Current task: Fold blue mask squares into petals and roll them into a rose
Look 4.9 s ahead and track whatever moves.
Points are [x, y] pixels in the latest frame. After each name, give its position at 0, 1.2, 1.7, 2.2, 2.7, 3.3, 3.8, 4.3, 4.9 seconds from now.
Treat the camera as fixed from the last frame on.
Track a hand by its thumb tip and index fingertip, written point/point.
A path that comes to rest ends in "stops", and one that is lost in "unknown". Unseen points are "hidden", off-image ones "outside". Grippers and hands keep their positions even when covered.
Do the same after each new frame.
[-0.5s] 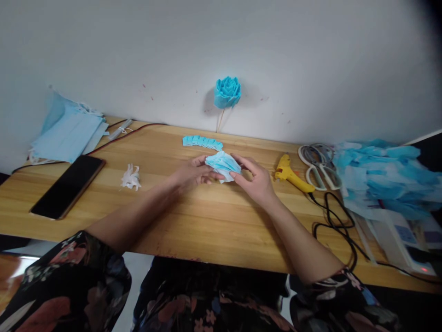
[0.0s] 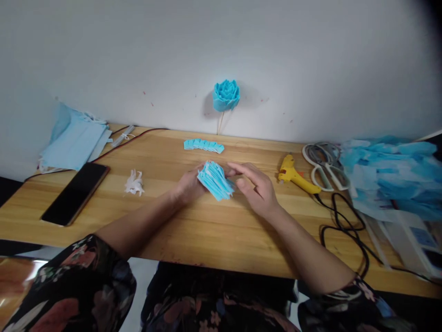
stack of blue mask squares: hidden [212, 162] [212, 164] [214, 167] [214, 167] [215, 171] [220, 165] [238, 152] [233, 167]
right hand: [234, 180]/[224, 165] [241, 159]/[234, 155] [230, 173]/[223, 164] [230, 175]/[222, 167] [232, 174]/[223, 165] [239, 164]/[236, 162] [234, 169]/[234, 150] [236, 164]/[243, 143] [237, 164]/[235, 155]

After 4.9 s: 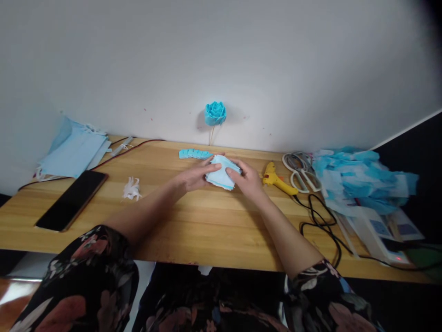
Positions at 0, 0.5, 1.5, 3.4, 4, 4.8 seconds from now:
stack of blue mask squares: [222, 172] [214, 172] [217, 180] [200, 161] [214, 173] [217, 175]
left hand: [222, 166]/[226, 156] [215, 172]/[212, 160] [212, 167]/[218, 166] [191, 151]/[195, 151] [215, 172]/[208, 154] [210, 163]/[212, 157]
right hand: [226, 170]/[224, 162] [226, 170]/[224, 169] [223, 173]/[221, 171] [227, 173]/[224, 176] stops

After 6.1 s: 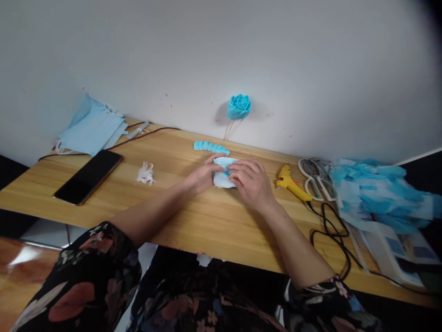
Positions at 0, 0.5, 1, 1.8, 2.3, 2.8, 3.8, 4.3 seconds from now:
stack of blue mask squares: [224, 172] [226, 168] [227, 166] [222, 166] [213, 156] hidden hidden [233, 202]
white and blue mask square: hidden hidden hidden hidden [231, 177] [263, 156] [256, 159] [253, 160]
left hand: [224, 169]/[227, 155] [224, 163]/[223, 153] [225, 158]/[226, 153] [222, 167]/[218, 151] [211, 157]/[208, 145] unknown
right hand: [230, 177]/[230, 181] [233, 174]/[232, 177] [233, 175]/[233, 179] [229, 177]/[226, 182] [238, 179]/[237, 182] [267, 156]/[268, 148] [259, 164]/[259, 152] [256, 163]/[255, 154]

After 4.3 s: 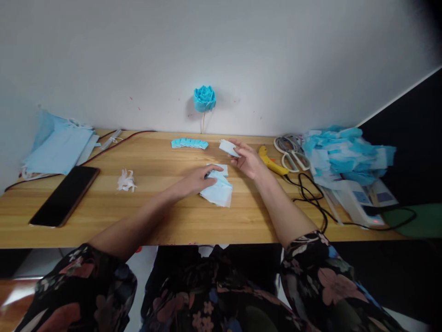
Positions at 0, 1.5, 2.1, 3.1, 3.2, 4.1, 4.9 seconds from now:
stack of blue mask squares: [217, 190] [211, 189] [219, 191] [215, 180] [214, 179] [215, 184] [215, 184]
folded pale blue mask piece: [220, 170] [220, 170] [220, 170] [220, 170] [220, 170] [218, 169] [186, 162]
white and blue mask square: [229, 148] [231, 149] [220, 157] [223, 157] [227, 155] [234, 150] [229, 150]
left hand: [218, 182]/[224, 173] [206, 159]/[198, 168] [218, 203]/[219, 197] [222, 196]/[225, 194] [223, 195]/[227, 192] [210, 165]/[210, 164] [180, 158]/[180, 154]
right hand: [233, 150]/[231, 141] [233, 149]/[232, 143] [223, 156]/[223, 149] [224, 151]/[223, 147] [228, 148]/[227, 145] [236, 143]/[235, 142] [232, 143]/[232, 142]

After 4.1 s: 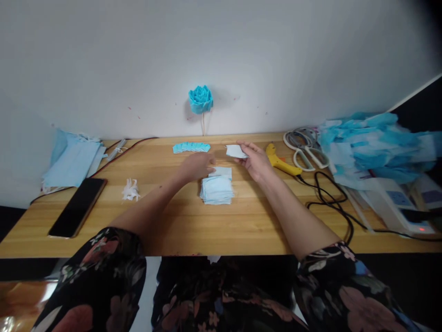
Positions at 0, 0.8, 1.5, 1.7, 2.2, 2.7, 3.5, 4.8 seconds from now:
folded pale blue mask piece: [221, 172] [184, 169] [173, 176] stops
white and blue mask square: [236, 151] [231, 152] [223, 154] [224, 154] [227, 161] [223, 154] [223, 141] [223, 151]
left hand: [212, 168]/[212, 167] [178, 165]/[179, 160] [224, 153]/[223, 154] [221, 152]/[216, 158] [222, 158]/[223, 154] [221, 159]/[225, 152] [204, 145]/[206, 128] [214, 147]/[213, 137]
right hand: [238, 143]/[237, 143] [234, 144]/[233, 143] [229, 147]/[226, 141] [235, 143]/[231, 137] [227, 151]/[226, 154] [230, 149]/[230, 149] [228, 148]/[229, 160] [231, 145]/[232, 157]

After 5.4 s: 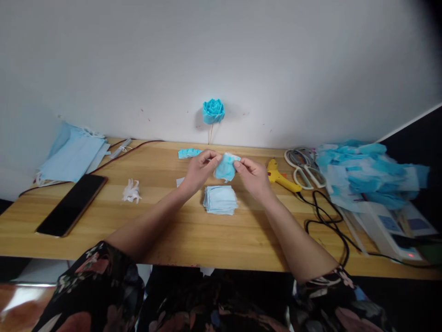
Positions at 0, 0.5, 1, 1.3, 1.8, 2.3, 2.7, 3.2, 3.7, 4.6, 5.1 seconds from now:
white and blue mask square: [227, 167] [226, 168] [229, 163] [235, 162] [226, 159] [226, 163] [225, 161] [220, 157] [224, 161] stops
left hand: [222, 156]/[220, 162] [220, 156]/[216, 162] [214, 151]/[216, 148] [237, 181]/[242, 160] [217, 164]/[224, 153] [225, 164]/[226, 155] [223, 161]/[223, 154] [216, 157]/[216, 152] [221, 161]/[221, 157] [225, 158]/[225, 156] [221, 162]/[223, 152]
right hand: [234, 162]/[235, 172] [234, 163]/[232, 174] [238, 158]/[237, 170] [242, 154]/[241, 169] [242, 156]/[231, 166] [233, 162]/[234, 149] [231, 166]/[230, 151] [238, 165]/[236, 147] [233, 166]/[227, 168] [233, 163]/[236, 169] [233, 163]/[234, 168]

